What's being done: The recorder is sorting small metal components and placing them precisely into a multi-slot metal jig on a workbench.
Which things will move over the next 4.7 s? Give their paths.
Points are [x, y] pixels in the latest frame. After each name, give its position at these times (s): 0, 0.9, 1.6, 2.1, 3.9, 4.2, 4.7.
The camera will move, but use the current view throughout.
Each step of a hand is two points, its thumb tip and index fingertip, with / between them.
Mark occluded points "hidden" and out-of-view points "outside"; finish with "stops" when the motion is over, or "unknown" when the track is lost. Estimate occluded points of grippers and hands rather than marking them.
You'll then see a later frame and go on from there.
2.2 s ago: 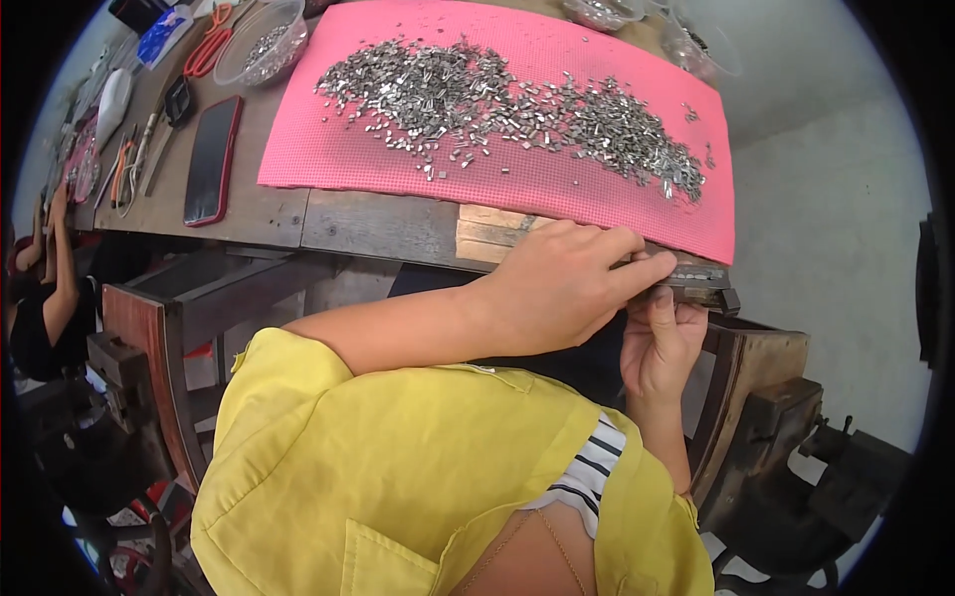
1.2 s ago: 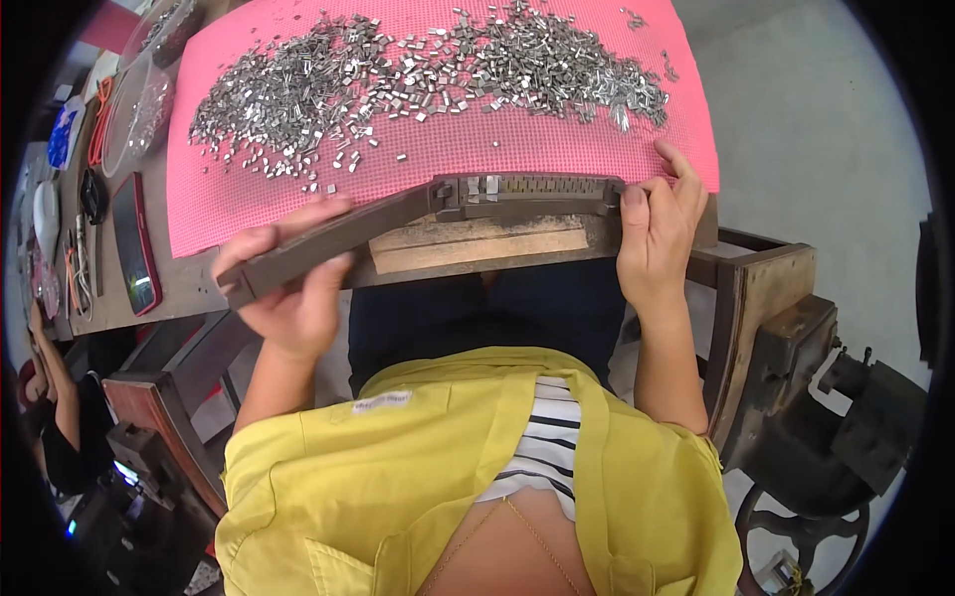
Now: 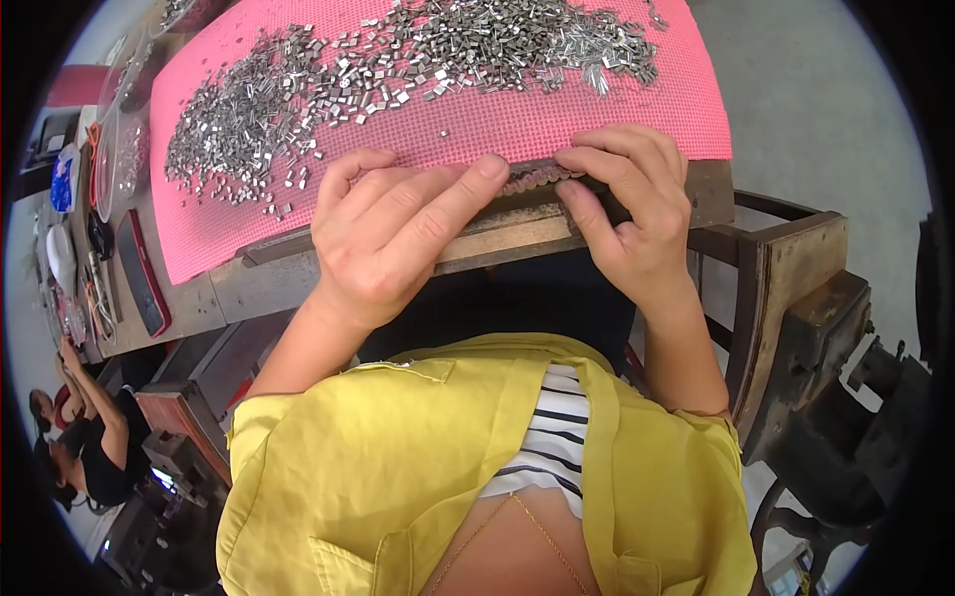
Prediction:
hinged multi-slot metal jig: [500, 198] [481, 208] [475, 189] [448, 192] stops
assembled metal link strip: [534, 179] [596, 93] outside outside hidden hidden hidden
left hand: [447, 195]/[493, 157] [448, 208]/[445, 164] [444, 211]/[455, 170] [380, 176]/[377, 130] [382, 10]/[424, 0] outside outside
right hand: [564, 188]/[564, 159] [637, 86]/[637, 68] outside outside outside outside outside

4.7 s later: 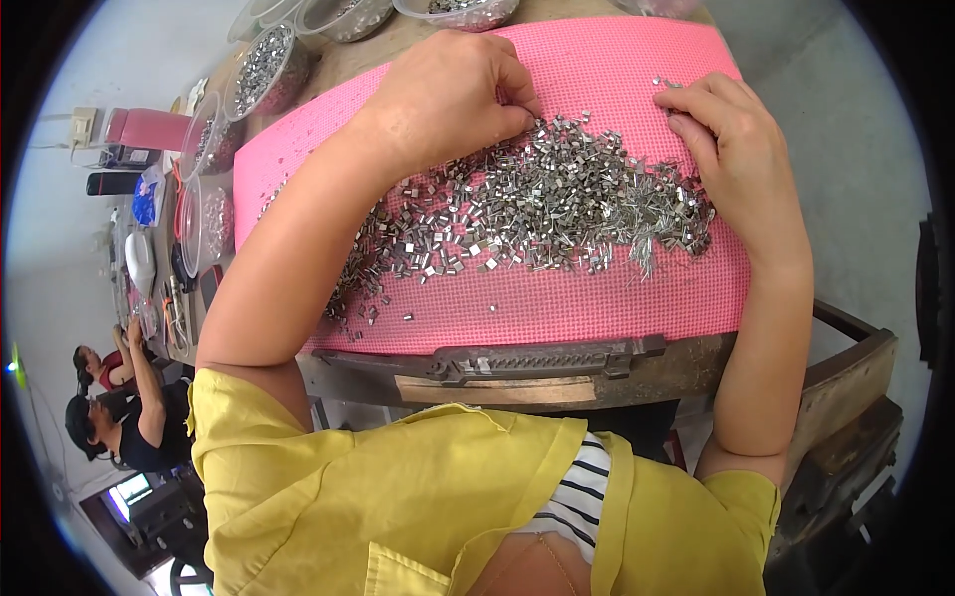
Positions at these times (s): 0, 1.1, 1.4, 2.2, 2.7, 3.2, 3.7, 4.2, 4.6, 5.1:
small silver metal link: hidden hidden hidden hidden hidden hidden hidden [676, 286] [633, 338] hidden
left hand: [516, 121]/[528, 104] [521, 257]/[533, 239] [522, 313]/[543, 297] [589, 119]/[585, 106] [576, 291]/[596, 286] [565, 282]/[557, 271] [541, 266]/[546, 245] [566, 277]/[565, 261] [519, 334]/[522, 316] [565, 349]/[565, 351]
right hand: [681, 115]/[669, 98] [675, 111]/[673, 102] [653, 120]/[656, 114] [684, 108]/[677, 94] [693, 291]/[691, 286] [700, 305]/[701, 300] [684, 295]/[685, 287] [685, 290]/[691, 284] [648, 333]/[650, 329] [611, 341]/[608, 337]

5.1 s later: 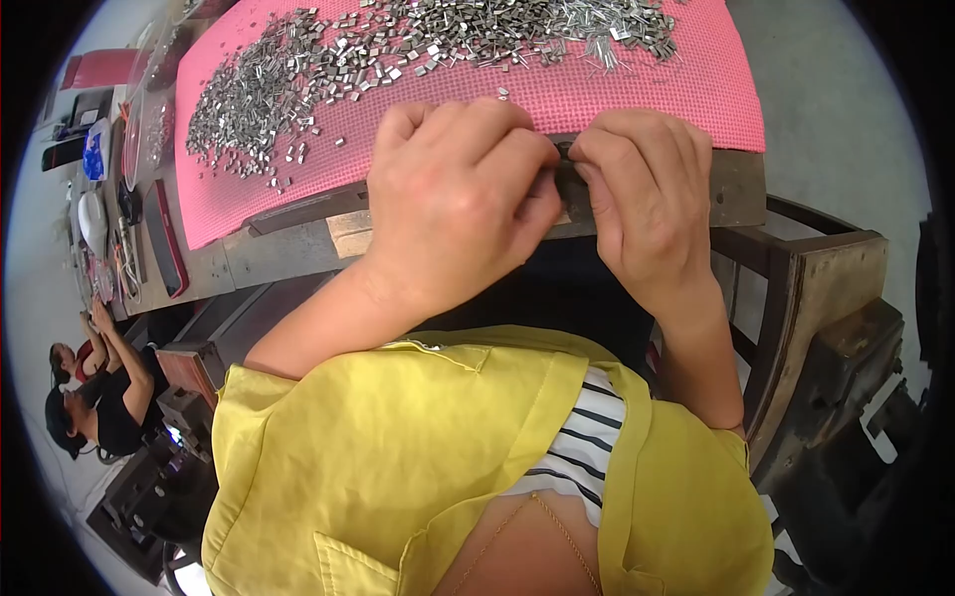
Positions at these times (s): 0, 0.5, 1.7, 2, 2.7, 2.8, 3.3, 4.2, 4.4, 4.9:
left hand: [533, 172]/[533, 165] [500, 143]/[501, 119] [472, 103]/[471, 75] [496, 93]/[498, 73] [510, 169]/[520, 151] [525, 175]/[530, 160] [207, 202]/[190, 186] [242, 229]/[166, 227] [312, 229]/[231, 198] [327, 219]/[263, 178]
right hand: [587, 163]/[583, 145] [592, 169]/[590, 152] [537, 72]/[542, 70] [615, 76]/[613, 64] [572, 164]/[565, 144] [590, 165]/[577, 142] [615, 155]/[603, 141] [668, 161]/[668, 137] [685, 159]/[680, 135] [708, 161]/[693, 139]

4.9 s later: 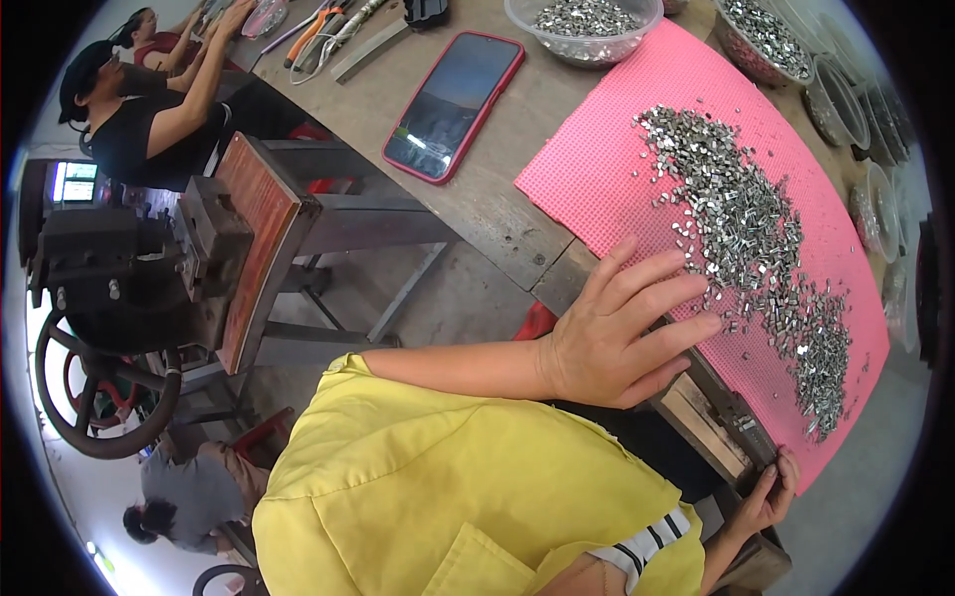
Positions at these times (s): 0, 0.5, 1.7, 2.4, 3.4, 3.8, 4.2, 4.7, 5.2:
small silver metal link: hidden hidden hidden hidden hidden [765, 357] [765, 368] [767, 408] [742, 436]
left hand: [671, 363]/[714, 323] [668, 357]/[706, 331] [643, 272]/[658, 252] [674, 267]/[676, 256] [679, 253]/[677, 242] [661, 243]/[661, 231] [672, 248]/[683, 244] [670, 237]/[678, 231] [651, 212]/[666, 209]
right hand: [773, 473]/[779, 460] [767, 471]/[774, 463] [772, 433]/[780, 424] [720, 315]/[720, 311] [739, 315]/[745, 314] [770, 361]/[776, 363] [770, 373]/[776, 371] [770, 414]/[776, 409] [741, 443]/[751, 445]

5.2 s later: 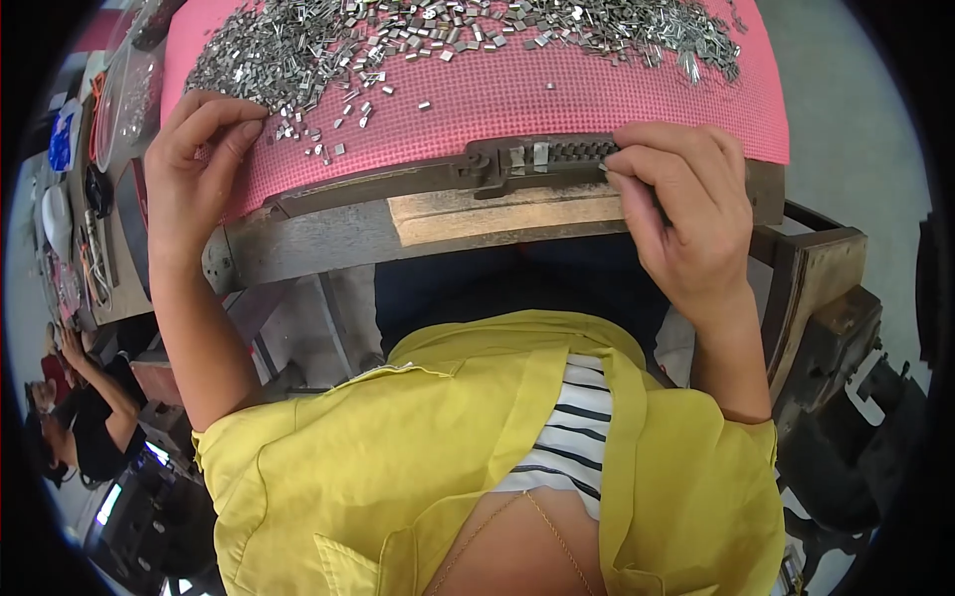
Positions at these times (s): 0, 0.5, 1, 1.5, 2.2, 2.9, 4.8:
left hand: [250, 127]/[253, 111] [251, 123]/[248, 110] [259, 114]/[253, 107] [512, 167]/[516, 153] [515, 164]/[538, 147] [514, 166]/[531, 151] [286, 124]/[289, 105]
right hand: [620, 174]/[627, 165] [607, 169]/[601, 155] [601, 169]/[592, 151] [611, 159]/[609, 142] [606, 153]/[610, 142] [602, 148]/[600, 134] [423, 108]/[403, 96]

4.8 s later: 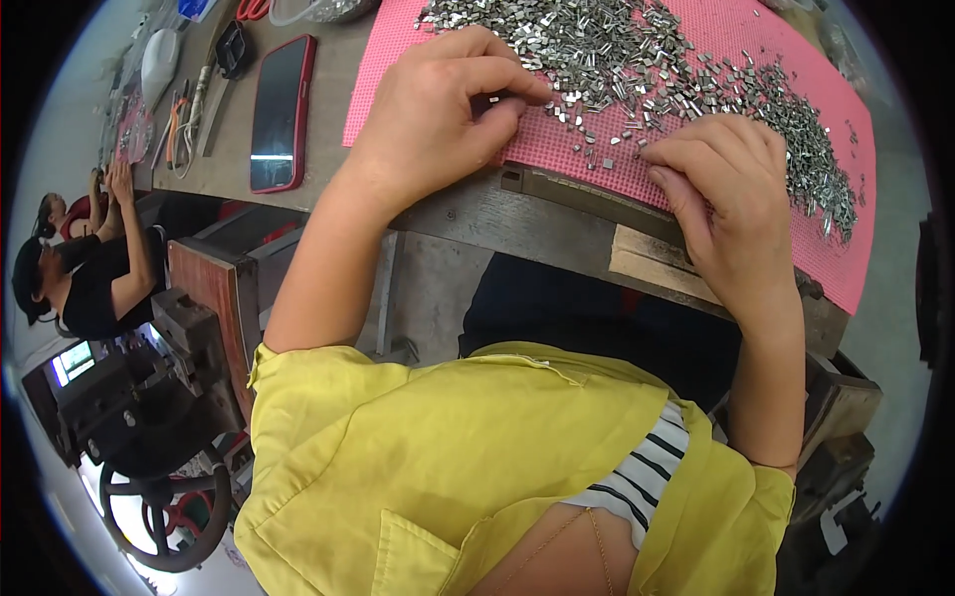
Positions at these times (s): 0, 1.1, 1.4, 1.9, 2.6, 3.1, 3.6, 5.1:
hinged multi-slot metal jig: [642, 216] [642, 216] [642, 216] [642, 216] [642, 216] [642, 216] [642, 216] [604, 205]
left hand: [519, 104]/[536, 90] [502, 137]/[501, 129] [491, 144]/[498, 130] [615, 184]/[623, 178] [726, 256]/[744, 254] [729, 257]/[747, 255] [721, 250]/[747, 240] [660, 261]/[700, 222]
right hand: [663, 171]/[661, 156] [632, 146]/[624, 137] [763, 201]/[763, 193] [755, 273]/[769, 273] [758, 275]/[774, 272] [757, 267]/[772, 272] [753, 265]/[770, 265] [772, 298]/[797, 267]

